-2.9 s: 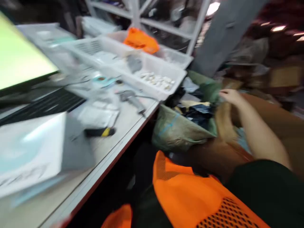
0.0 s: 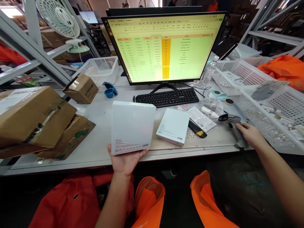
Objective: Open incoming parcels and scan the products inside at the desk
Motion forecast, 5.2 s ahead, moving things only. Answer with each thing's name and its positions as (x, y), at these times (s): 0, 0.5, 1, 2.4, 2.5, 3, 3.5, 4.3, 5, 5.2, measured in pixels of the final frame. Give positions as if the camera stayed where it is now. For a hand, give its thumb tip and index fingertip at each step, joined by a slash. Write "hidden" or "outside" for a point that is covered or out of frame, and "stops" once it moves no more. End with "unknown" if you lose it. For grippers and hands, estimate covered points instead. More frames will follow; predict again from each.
thick pale blue product box: (133, 127) (153, 125) (116, 141) (122, 137) (122, 134) (126, 115) (143, 113) (112, 135) (114, 138) (114, 137)
grey handheld barcode scanner: (234, 125) (231, 120) (231, 120) (231, 120) (231, 120) (233, 122) (208, 149) (238, 127) stops
left hand: (108, 142)/(128, 130) (131, 138)/(148, 130) (102, 161)/(115, 145) (102, 158)/(119, 142) (101, 156)/(118, 140) (104, 141)/(128, 124) (122, 141)/(140, 121) (100, 160)/(110, 136) (100, 159)/(109, 137) (100, 158)/(109, 137)
right hand: (235, 124)/(236, 126) (194, 130)/(191, 124) (184, 101)/(183, 98) (178, 98)/(181, 92) (192, 101)/(193, 93) (229, 129)/(233, 126) (201, 163)/(194, 144) (239, 124)/(240, 125) (179, 103)/(179, 99) (182, 104)/(182, 101)

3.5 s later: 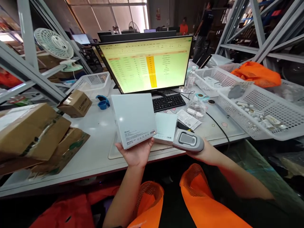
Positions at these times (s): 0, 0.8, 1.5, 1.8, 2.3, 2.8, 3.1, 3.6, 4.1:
thick pale blue product box: (134, 119) (109, 138) (109, 139) (109, 139) (105, 144) (149, 128) (179, 126) (170, 132) (143, 135)
thin pale blue product box: (165, 127) (165, 127) (165, 127) (165, 127) (165, 127) (165, 127) (158, 127) (159, 129) (160, 132)
grey handheld barcode scanner: (189, 141) (220, 123) stops
left hand: (114, 142)/(131, 125) (95, 162)/(104, 142) (96, 162)/(104, 143) (96, 161)/(104, 144) (94, 161)/(107, 144) (132, 140)/(146, 135) (151, 123)/(152, 124) unknown
right hand: (185, 154)/(179, 140) (220, 120)/(221, 120) (168, 107)/(168, 104) (171, 108)/(172, 106) (170, 107)/(169, 103) (165, 147)/(170, 119) (191, 133)/(187, 126) (183, 137)/(179, 127) (160, 145)/(158, 132)

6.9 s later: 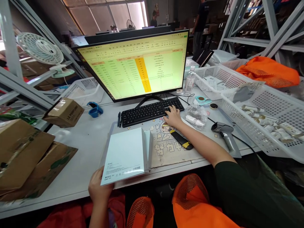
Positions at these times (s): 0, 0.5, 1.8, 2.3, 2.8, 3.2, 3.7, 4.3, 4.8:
left hand: (110, 172)/(109, 168) (92, 149)/(96, 147) (118, 137)/(118, 135) unknown

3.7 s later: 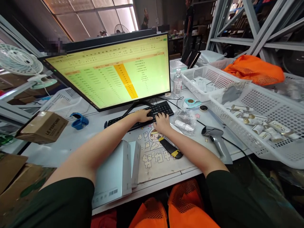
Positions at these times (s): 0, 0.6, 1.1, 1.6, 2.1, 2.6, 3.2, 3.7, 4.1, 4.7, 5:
thick pale blue product box: (112, 174) (112, 174) (112, 174) (112, 174) (108, 171) (111, 164) (105, 168) (99, 166) stops
left hand: (152, 119)/(151, 110) (91, 146)/(92, 136) (74, 193)/(74, 190) (70, 194)/(73, 193) (79, 184)/(93, 170) (91, 172)/(102, 161) (133, 182)/(133, 170) (86, 201)/(67, 197) (90, 192)/(79, 186) (92, 191)/(84, 186) (92, 191)/(88, 187)
right hand: (154, 122)/(156, 117) (154, 123)/(154, 119) (154, 123)/(154, 118) (154, 123)/(154, 116) (156, 113)/(156, 110) (177, 133)/(182, 131) (165, 123)/(167, 119) (152, 121)/(157, 117) (154, 124)/(156, 119) (153, 123)/(155, 117) (156, 122)/(159, 115)

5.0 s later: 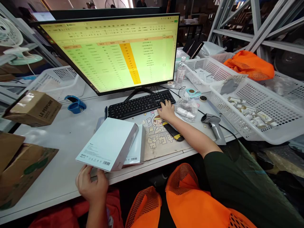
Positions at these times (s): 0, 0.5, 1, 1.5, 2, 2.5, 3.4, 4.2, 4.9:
thick pale blue product box: (108, 144) (108, 144) (108, 144) (108, 144) (108, 144) (108, 144) (108, 144) (113, 142) (86, 221)
thin pale blue product box: (136, 147) (136, 147) (136, 147) (136, 147) (136, 147) (136, 147) (136, 147) (131, 153) (100, 186)
left hand: (100, 167)/(95, 164) (100, 167)/(96, 164) (100, 168)/(98, 164) (100, 168)/(99, 166) (99, 170)/(100, 167) (100, 170)/(100, 167) (99, 170)/(101, 167) (94, 141)/(102, 141) (79, 212)/(101, 194)
right hand: (158, 108)/(161, 102) (157, 107)/(159, 105) (159, 106)/(161, 99) (155, 105)/(155, 104) (151, 106)/(154, 104) (150, 106)/(155, 100) (154, 111)/(157, 105) (135, 144)/(140, 130) (110, 208)/(104, 173)

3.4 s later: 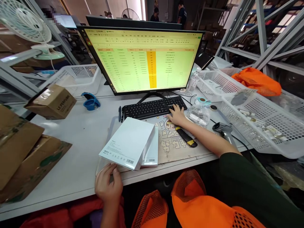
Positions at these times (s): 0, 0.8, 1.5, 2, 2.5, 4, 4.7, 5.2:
thick pale blue product box: (128, 143) (133, 141) (115, 217) hidden hidden hidden hidden hidden
thin pale blue product box: (151, 149) (151, 150) (137, 166) hidden hidden hidden hidden hidden
grey handheld barcode scanner: (225, 132) (225, 132) (225, 132) (225, 132) (225, 132) (210, 140) (219, 134) (225, 133)
white paper shipping label: hidden (191, 129) (191, 129) (191, 129) (191, 129) (174, 117) (169, 123) (185, 138)
left hand: (115, 169)/(117, 165) (114, 138)/(119, 140) (98, 210)/(117, 194) unknown
right hand: (167, 115)/(169, 110) (153, 145)/(154, 132) (139, 206)/(132, 169) unknown

